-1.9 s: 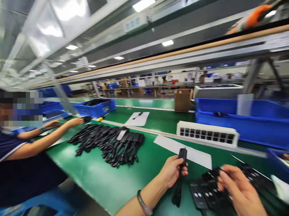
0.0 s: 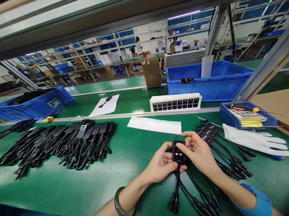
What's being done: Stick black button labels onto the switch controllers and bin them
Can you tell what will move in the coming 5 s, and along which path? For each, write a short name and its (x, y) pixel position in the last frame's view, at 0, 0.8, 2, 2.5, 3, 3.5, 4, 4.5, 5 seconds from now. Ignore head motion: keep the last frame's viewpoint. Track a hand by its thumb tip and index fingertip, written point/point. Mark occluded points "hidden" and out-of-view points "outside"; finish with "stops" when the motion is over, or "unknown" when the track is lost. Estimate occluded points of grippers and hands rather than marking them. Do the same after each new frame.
black switch controller with cables: (179, 152) (175, 152) (175, 174) (175, 179) (174, 182) (174, 183) (174, 185) (173, 184) (175, 187)
black button label: (179, 151) (174, 150) (182, 192) hidden hidden hidden hidden hidden hidden
bunch of labelled black controllers: (192, 151) (192, 151) (192, 151) (182, 175) (179, 181) (180, 180) (179, 183) (179, 182) (180, 187)
bunch of labelled black controllers: (206, 132) (206, 132) (206, 132) (206, 132) (206, 132) (206, 132) (206, 132) (201, 136) (185, 162)
left hand: (183, 163)/(178, 149) (177, 151)/(175, 142) outside/(180, 186) (184, 212)/(179, 174) outside/(178, 171) outside/(179, 172) (185, 215)/(176, 171) (182, 212)/(179, 172) outside/(180, 175)
right hand: (178, 143)/(180, 136) (176, 151)/(171, 136) (199, 199)/(198, 204) (201, 189)/(200, 192) (201, 183)/(201, 189) (203, 176)/(203, 182) (187, 207)/(181, 179) (193, 144)/(194, 130) (196, 170)/(198, 173)

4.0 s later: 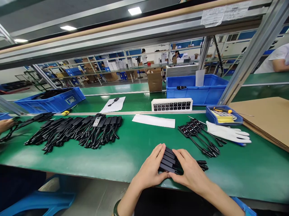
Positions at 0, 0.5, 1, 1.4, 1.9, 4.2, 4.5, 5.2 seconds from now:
black switch controller with cables: (166, 169) (166, 169) (167, 170) (167, 171) (167, 171) outside hidden hidden
bunch of labelled black controllers: (168, 158) (169, 158) (169, 160) (168, 161) (168, 162) outside hidden hidden
bunch of labelled black controllers: (189, 129) (188, 128) (174, 144) (171, 149) (170, 152) outside hidden hidden
left hand: (170, 175)/(166, 146) (168, 174)/(168, 147) (170, 178)/(169, 148) (172, 181)/(166, 145) (171, 181)/(162, 143) unknown
right hand: (173, 171)/(170, 153) (182, 134)/(184, 125) (181, 150)/(183, 152) (184, 150)/(183, 154) (182, 150)/(174, 146) outside outside (186, 126)/(189, 122)

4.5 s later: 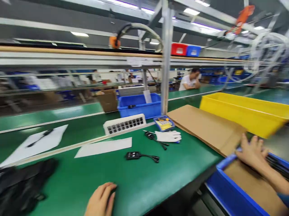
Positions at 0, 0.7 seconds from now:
right hand: (229, 144)/(236, 135) (141, 142)/(143, 137)

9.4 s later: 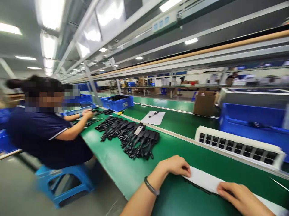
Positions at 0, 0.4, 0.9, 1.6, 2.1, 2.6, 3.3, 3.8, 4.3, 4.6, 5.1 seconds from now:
white strip of black button labels: (221, 187) (241, 205) (232, 203) (214, 195) (211, 191) (203, 184) (200, 182) stops
left hand: (190, 178)/(189, 177) (203, 188)/(195, 181) (205, 189)/(200, 188) (200, 191)/(194, 190) (203, 195)/(195, 189) (209, 204)/(200, 191) (207, 192)/(199, 187) (205, 190)/(198, 187) (204, 190)/(196, 186) (203, 184)/(196, 185) (210, 193)/(204, 187)
right hand: (216, 186)/(224, 196) (216, 192)/(220, 203) (217, 197)/(207, 194) (217, 197)/(220, 207) (221, 194)/(222, 203) (218, 202)/(217, 207) (224, 196)/(220, 200) (226, 202)/(219, 200) (236, 208)/(229, 206) (231, 197)/(229, 200) (224, 194)/(224, 198)

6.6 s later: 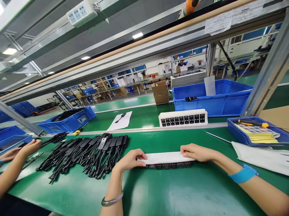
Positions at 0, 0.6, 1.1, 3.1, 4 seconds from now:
white strip of black button labels: (165, 158) (166, 157) (166, 155) (168, 139) (168, 139)
black switch controller with cables: hidden (125, 141) (125, 141) (122, 142) (187, 158)
left hand: (147, 165)/(147, 161) (146, 159)/(144, 158) (145, 158)/(141, 158) (126, 143)/(120, 140) (194, 167)/(189, 156)
right hand: (182, 154)/(187, 157) (190, 155)/(192, 157) (189, 152)/(191, 154) unknown

